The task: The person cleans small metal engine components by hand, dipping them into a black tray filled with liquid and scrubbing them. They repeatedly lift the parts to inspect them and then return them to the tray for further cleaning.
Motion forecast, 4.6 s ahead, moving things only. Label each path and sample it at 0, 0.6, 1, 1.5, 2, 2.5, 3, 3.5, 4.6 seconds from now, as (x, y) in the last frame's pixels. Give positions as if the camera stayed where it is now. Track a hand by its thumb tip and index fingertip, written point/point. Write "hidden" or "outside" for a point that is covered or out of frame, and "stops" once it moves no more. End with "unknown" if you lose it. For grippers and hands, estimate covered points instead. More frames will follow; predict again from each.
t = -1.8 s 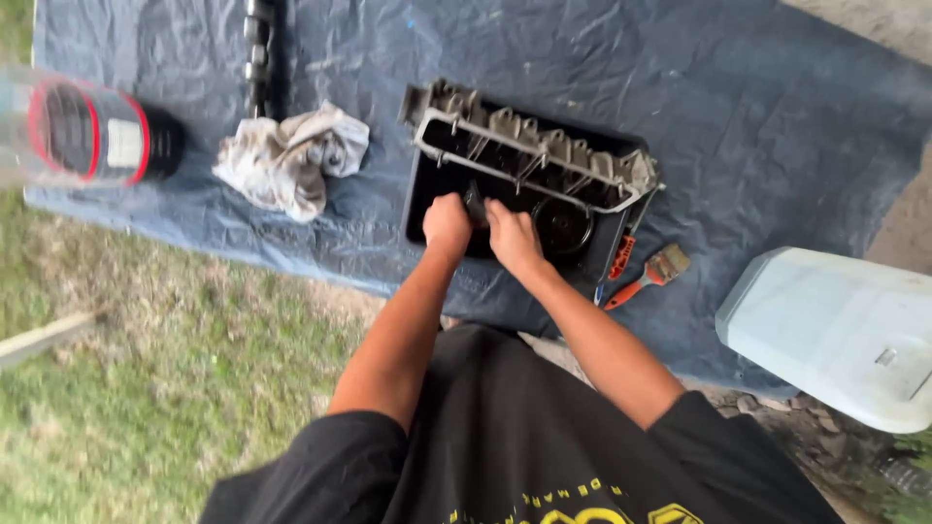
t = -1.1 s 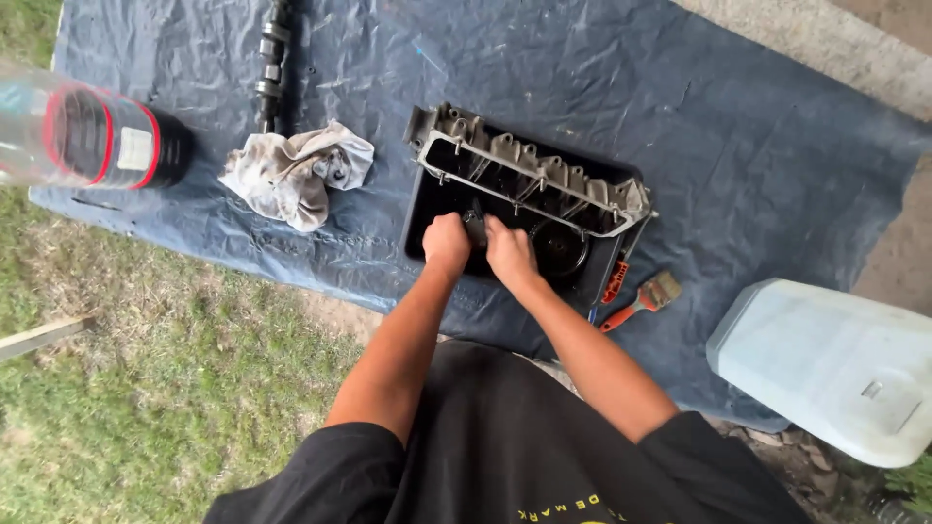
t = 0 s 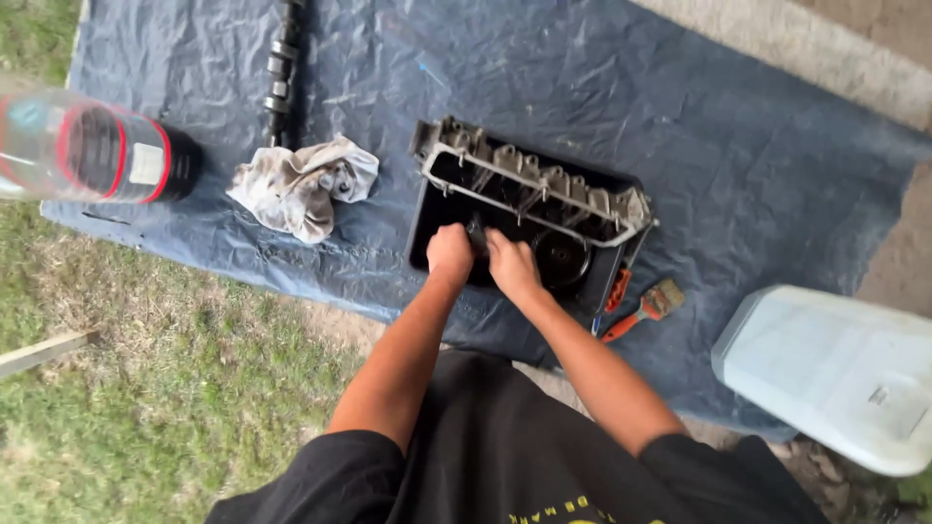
small silver metal flanged cap: (476, 237) (485, 245) (500, 240) (490, 242) (475, 235) (468, 234) (469, 237) (477, 242) (479, 231)
small black-handled scrubbing brush: (482, 230) (535, 245) (541, 245) (542, 248) (521, 241) (477, 228) (478, 228) (509, 234) (513, 241)
left hand: (455, 244)/(459, 247) (493, 255)/(468, 223) (497, 250)/(490, 232) (496, 254)/(495, 237) (478, 245)/(466, 223) (452, 236)/(457, 240) (450, 239)/(456, 241) (462, 246)/(458, 221) (483, 253)/(473, 214)
right hand: (489, 243)/(483, 234) (540, 258)/(540, 245) (540, 260)/(543, 247) (542, 258)/(546, 245) (523, 260)/(519, 247) (478, 253)/(478, 225) (484, 232)/(478, 228) (515, 247)/(513, 240) (519, 255)/(515, 244)

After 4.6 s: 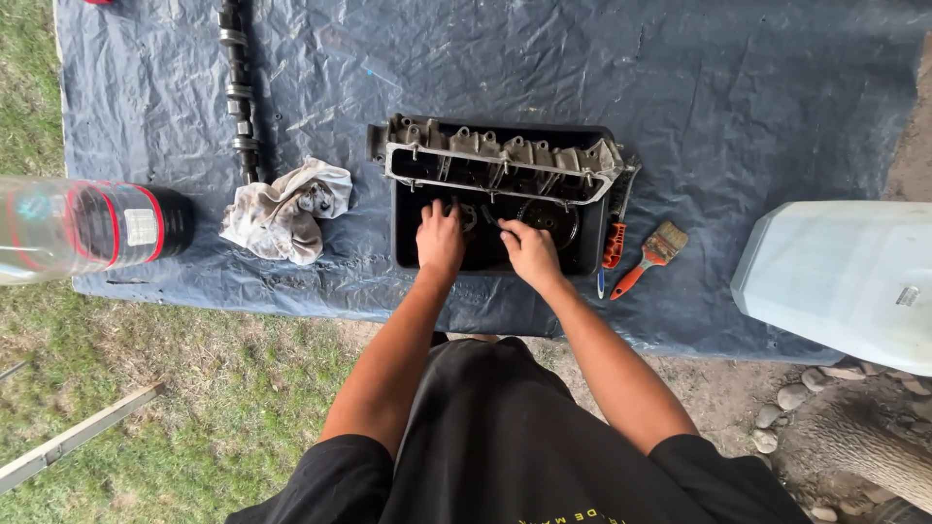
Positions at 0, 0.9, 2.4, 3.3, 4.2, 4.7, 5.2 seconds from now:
small black-handled scrubbing brush: (495, 220) (481, 207) (497, 220) (491, 217) stops
left hand: (471, 238)/(454, 202) (451, 221)/(451, 202) (457, 219)/(459, 197) (457, 222)/(461, 200) (473, 228)/(440, 201) (443, 217)/(443, 217) (435, 213)/(438, 216)
right hand: (504, 233)/(498, 223) (486, 211)/(481, 211) (502, 226)/(497, 229) (496, 225)/(490, 224) (493, 220)/(487, 214) (492, 215)/(485, 215) (494, 221)/(489, 221)

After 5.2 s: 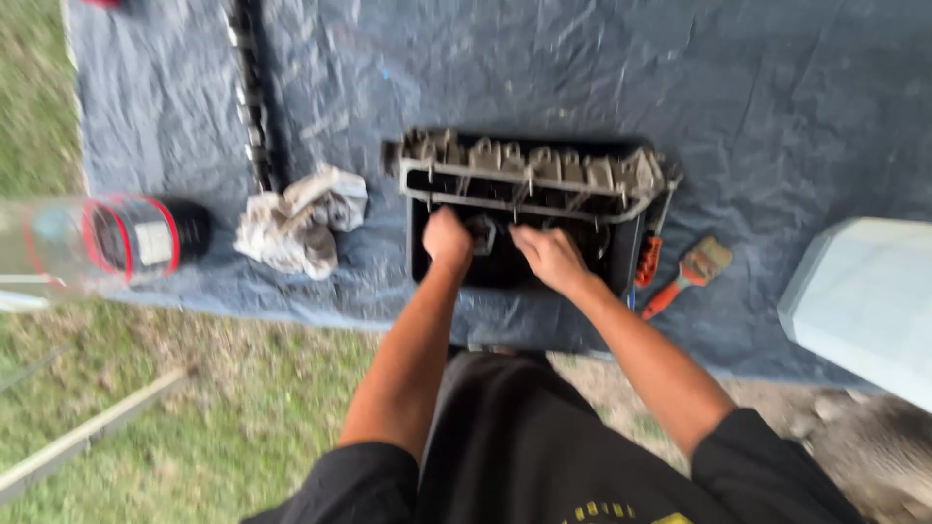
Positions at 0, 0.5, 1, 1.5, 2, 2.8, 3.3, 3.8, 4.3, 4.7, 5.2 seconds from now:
small black-handled scrubbing brush: (510, 229) (488, 219) (500, 220) (506, 228) (510, 231) (513, 248) (504, 244) (510, 243) (496, 226) (503, 240) (497, 225)
left hand: (451, 224)/(454, 226) (453, 229)/(458, 227) (451, 229)/(456, 226) (449, 227)/(454, 226) (449, 229)/(454, 227) (473, 245)/(457, 236) (459, 238)/(466, 236) (479, 226)/(475, 227) (461, 224)/(465, 224) stops
right hand: (514, 238)/(508, 237) (495, 231)/(489, 227) (505, 229)/(500, 229) (511, 237)/(505, 237) (519, 240)/(511, 238) (518, 263)/(515, 252) (507, 252)/(503, 244) (513, 248)/(508, 244) (498, 230)/(494, 226) (506, 246)/(503, 239) (498, 232)/(495, 226)

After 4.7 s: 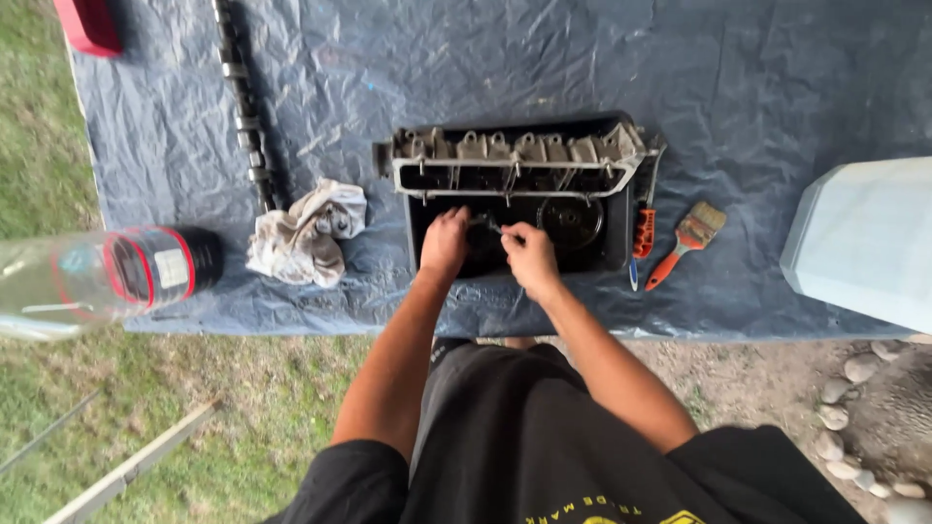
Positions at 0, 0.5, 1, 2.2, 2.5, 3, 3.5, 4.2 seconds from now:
small silver metal flanged cap: (476, 223) (473, 219) (477, 222) (482, 228) (481, 238) (504, 249) (508, 233) (508, 260)
small black-handled scrubbing brush: (501, 231) (494, 218) (495, 219) (500, 231) (523, 247) (544, 225) (546, 204) (538, 230)
left hand: (457, 226)/(465, 224) (456, 224)/(462, 223) (461, 223)/(465, 223) (464, 229)/(470, 229) (474, 244)/(476, 241) (516, 254)/(520, 243) (512, 230)/(507, 210) (522, 266)/(509, 261)
right hand: (505, 236)/(501, 231) (496, 224)/(492, 219) (496, 219)/(492, 218) (504, 238)/(501, 232) (528, 252)/(525, 249) (559, 240)/(545, 244) (542, 231)/(539, 221) (542, 253)/(535, 244)

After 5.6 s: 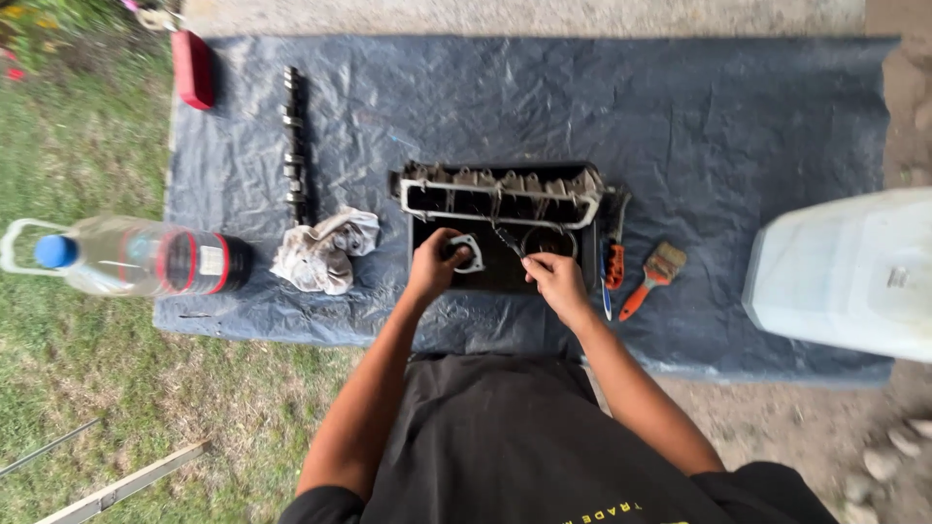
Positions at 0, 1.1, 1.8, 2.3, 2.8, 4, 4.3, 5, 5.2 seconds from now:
small black-handled scrubbing brush: (517, 250) (486, 247) (482, 242) (481, 241) (481, 242) (482, 241) (473, 238) (488, 250) (484, 245)
left hand: (470, 251)/(463, 236) (448, 244)/(450, 243) stops
right hand: (525, 260)/(524, 261) (487, 248)/(481, 248) (484, 244)/(478, 243) (484, 243)/(479, 241) (485, 245)/(479, 243) (484, 244)/(478, 245) (476, 239)/(471, 237) (491, 254)/(486, 253) (485, 248)/(481, 248)

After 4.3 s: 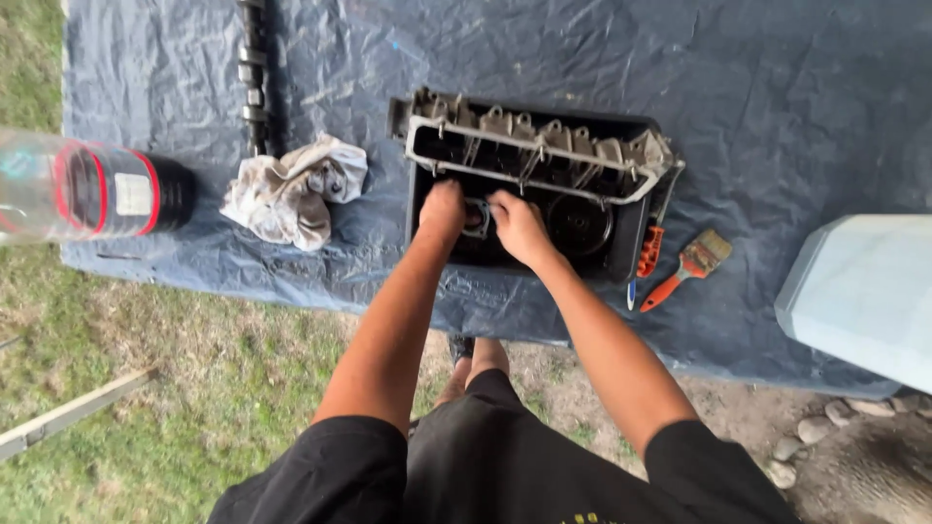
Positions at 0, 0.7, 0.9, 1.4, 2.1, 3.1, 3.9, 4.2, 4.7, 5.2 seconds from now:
small silver metal flanged cap: (475, 218) (476, 219) (477, 220) (473, 218) (528, 232) (486, 229) (480, 206) stops
small black-handled scrubbing brush: (491, 202) (508, 220) (503, 213) (514, 226) (568, 219) (514, 227) (489, 214) (490, 202) (487, 227) (498, 214)
left hand: (456, 202)/(459, 198) (458, 206)/(461, 207) (458, 204)/(460, 204) (454, 203)/(456, 199) (530, 235)/(510, 217) (475, 223)/(474, 198) (487, 230)/(477, 195) (484, 230)/(478, 192) (472, 212)/(484, 204) (471, 215)/(462, 178)
right hand: (494, 204)/(487, 200) (511, 226)/(504, 222) (505, 218)/(498, 215) (521, 229)/(515, 231) (580, 236)/(572, 230) (515, 239)/(520, 228) (499, 222)/(488, 224) (501, 203)/(499, 210) (500, 229)/(494, 236) (506, 221)/(494, 218)

